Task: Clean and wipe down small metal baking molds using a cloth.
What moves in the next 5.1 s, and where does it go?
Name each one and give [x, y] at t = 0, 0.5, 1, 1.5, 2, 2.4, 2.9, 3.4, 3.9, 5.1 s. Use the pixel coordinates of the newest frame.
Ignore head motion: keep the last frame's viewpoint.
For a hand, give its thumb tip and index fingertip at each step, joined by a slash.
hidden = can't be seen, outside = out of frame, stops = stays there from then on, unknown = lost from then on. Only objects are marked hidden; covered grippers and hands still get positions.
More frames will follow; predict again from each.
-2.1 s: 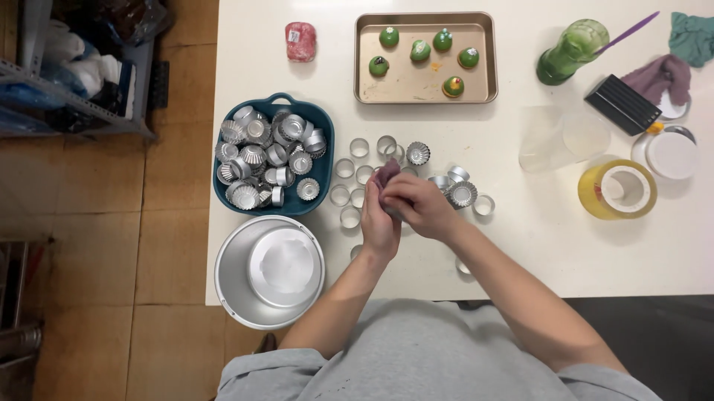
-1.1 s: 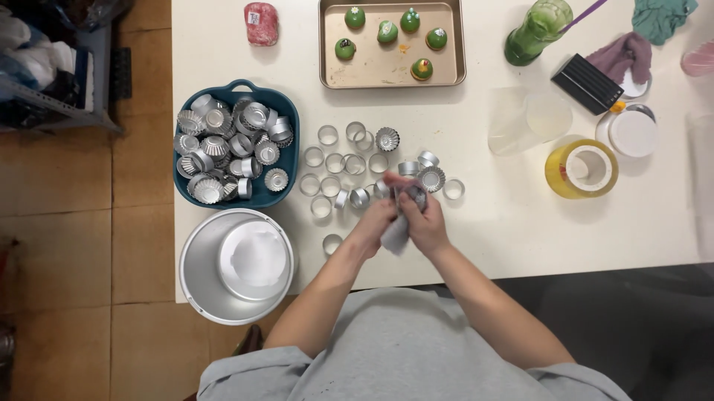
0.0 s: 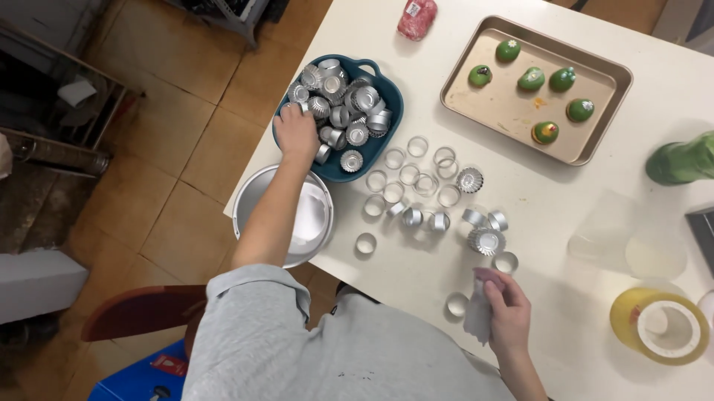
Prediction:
gray and purple cloth: [480, 309] [467, 296] [442, 269] [397, 197] [381, 191] [410, 220] [428, 232] [517, 299] [493, 283] [386, 216]
fluted metal tart mold: hidden hidden hidden [383, 193] [388, 193] [393, 194] [425, 214] [476, 232] [474, 225] [474, 225]
left hand: [310, 134]/[306, 118] [312, 129]/[314, 119] [315, 126]/[314, 91] [391, 191]/[393, 186] [382, 179]/[403, 179] [388, 181]/[415, 180] [437, 227]/[441, 239] [479, 228]/[452, 230] [436, 196]/[439, 193] [378, 167]/[401, 177]
right hand: [492, 282]/[485, 271] [486, 267]/[468, 263] [455, 239]/[440, 237] [387, 208]/[402, 198] [386, 197]/[384, 187] [408, 201]/[418, 186] [437, 225]/[439, 209] [528, 299]/[531, 286] [505, 280]/[507, 263] [384, 202]/[380, 189]

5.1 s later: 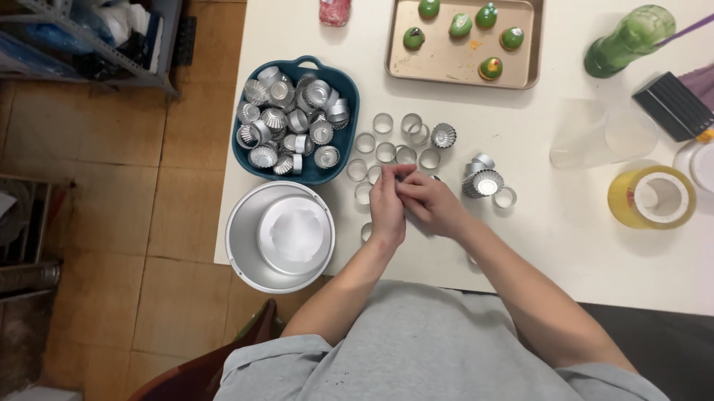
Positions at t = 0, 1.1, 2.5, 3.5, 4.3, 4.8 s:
gray and purple cloth: [411, 212] [468, 224] [514, 254] [405, 194] [457, 204] [495, 239]
fluted metal tart mold: [283, 165] [283, 165] hidden [400, 187] [442, 204] [484, 194]
left hand: [384, 167]/[408, 168] [475, 179]/[461, 191] [291, 181]/[285, 172] [388, 168]/[405, 165] [443, 202]/[433, 203] [474, 188]/[462, 198]
right hand: [403, 199]/[393, 188] [485, 216]/[484, 203] [544, 232]/[524, 235] [412, 202]/[397, 196] [448, 204]/[452, 191] [511, 229]/[502, 222]

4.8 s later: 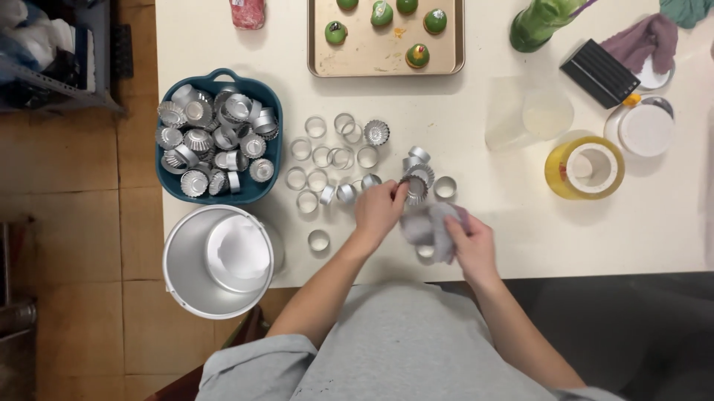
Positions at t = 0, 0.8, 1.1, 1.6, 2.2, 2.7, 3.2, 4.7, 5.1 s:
gray and purple cloth: [435, 229] [454, 235] [449, 234] [360, 205] [356, 224] [398, 191] [426, 215] [431, 244] [343, 190]
fluted metal tart mold: [414, 188] [429, 172] [429, 172] [429, 172] [429, 172] [429, 172] hidden hidden hidden
fluted metal tart mold: [194, 183] [205, 172] [237, 180] [341, 190] [338, 193] [374, 192] [423, 178] [431, 164] [431, 164]
fluted metal tart mold: hidden hidden hidden hidden hidden hidden hidden [230, 150] [329, 176]
left hand: [406, 183]/[398, 194] [248, 184]/[229, 179] [257, 190]/[241, 195] [335, 184]/[345, 165] [318, 183]/[337, 175] [373, 187]/[373, 192] [417, 180]/[413, 196] [229, 158]/[231, 154] [328, 184]/[326, 159]
right hand: [448, 218]/[441, 212] [467, 215]/[455, 214] [462, 216]/[452, 214] [368, 193]/[360, 184] [356, 217]/[350, 209] [384, 193]/[388, 183] [440, 195]/[428, 199] [437, 219]/[419, 231] [339, 181]/[344, 166]

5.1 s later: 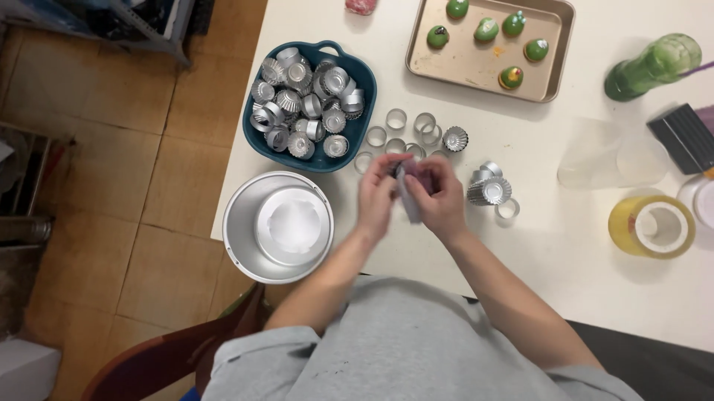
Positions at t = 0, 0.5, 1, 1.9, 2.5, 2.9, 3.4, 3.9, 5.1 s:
gray and purple cloth: [411, 189] [393, 179] [433, 187] [530, 253] [503, 267] [483, 244] [397, 214] [398, 210] [425, 228]
fluted metal tart mold: [398, 173] [392, 178] [421, 189] [487, 192] stops
fluted metal tart mold: [300, 145] [300, 145] [300, 145] [300, 145] [303, 144] [334, 126] [390, 186] hidden [433, 161]
left hand: [396, 179]/[402, 155] [378, 166]/[395, 155] [421, 184]/[420, 168] [491, 187]/[465, 193] [310, 148]/[303, 149] [315, 126]/[319, 128] [381, 179]/[395, 172] [394, 182]/[404, 182] [424, 153]/[420, 157]
right hand: [410, 180]/[419, 167] [399, 189]/[390, 178] [431, 193]/[435, 174] [542, 247]/[535, 234] [518, 242]/[491, 248] [501, 218]/[474, 220] [400, 199]/[390, 197] [397, 211]/[395, 196] [435, 230]/[430, 216]

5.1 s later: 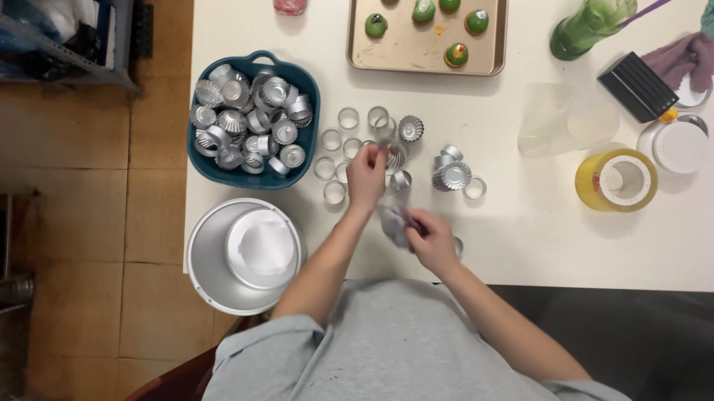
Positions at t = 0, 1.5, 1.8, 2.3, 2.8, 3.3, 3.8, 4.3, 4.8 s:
gray and purple cloth: [398, 226] [459, 257] [443, 236] [440, 217] [441, 231] [368, 200] [376, 176] [405, 180] [426, 201]
fluted metal tart mold: [394, 157] [409, 128] stops
fluted metal tart mold: hidden hidden hidden hidden hidden [360, 189] [374, 171] [397, 181] [413, 182]
left hand: [385, 150]/[382, 154] [280, 116]/[267, 105] [253, 133]/[236, 108] [250, 136]/[230, 98] [230, 129]/[229, 118] [360, 174]/[353, 168] [352, 163]/[371, 156] [381, 168]/[398, 157] [410, 171]/[413, 174]
right hand: [409, 226]/[401, 213] [468, 228]/[470, 221] [437, 232]/[435, 224] [451, 228]/[448, 196] [467, 232]/[476, 221] [386, 198]/[393, 187] [377, 214]/[360, 184] [400, 201]/[409, 172] [424, 210]/[433, 178]

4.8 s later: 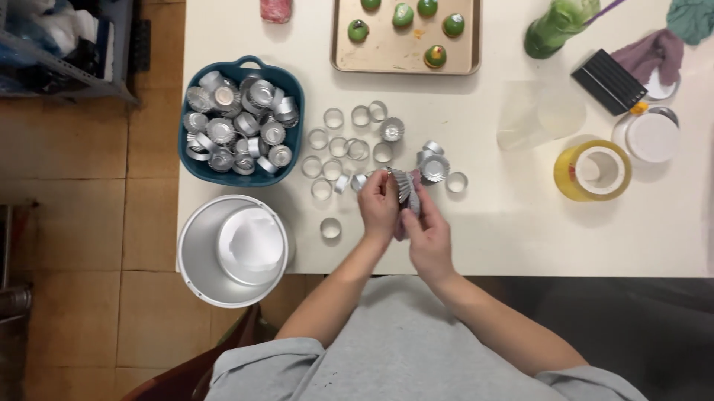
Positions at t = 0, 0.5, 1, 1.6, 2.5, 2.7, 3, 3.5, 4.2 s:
gray and purple cloth: [411, 204] [505, 235] [517, 215] [486, 222] [444, 165] [442, 167] [440, 172] [486, 198] [487, 200]
fluted metal tart mold: [398, 186] [437, 172] [448, 170] [439, 170] [424, 180] [424, 181] [425, 183] [426, 182] [429, 173]
stack of fluted metal molds: [426, 170] [426, 170] [426, 170] [424, 176] [418, 186] [418, 187] [426, 184] [432, 179] [427, 176]
left hand: [395, 175]/[398, 178] [428, 166]/[418, 178] [451, 167]/[431, 167] [450, 187]/[434, 151] [442, 189]/[426, 160] [443, 189]/[425, 162] [443, 190]/[426, 164] [448, 188]/[428, 164] [454, 191]/[430, 156]
right hand: [408, 212]/[417, 181] [548, 211]/[540, 199] [539, 201]/[532, 189] [489, 187]/[480, 213] [436, 166]/[439, 162] [433, 166]/[439, 164] [436, 157]/[438, 157] [485, 165]/[482, 168] [504, 160]/[488, 170]

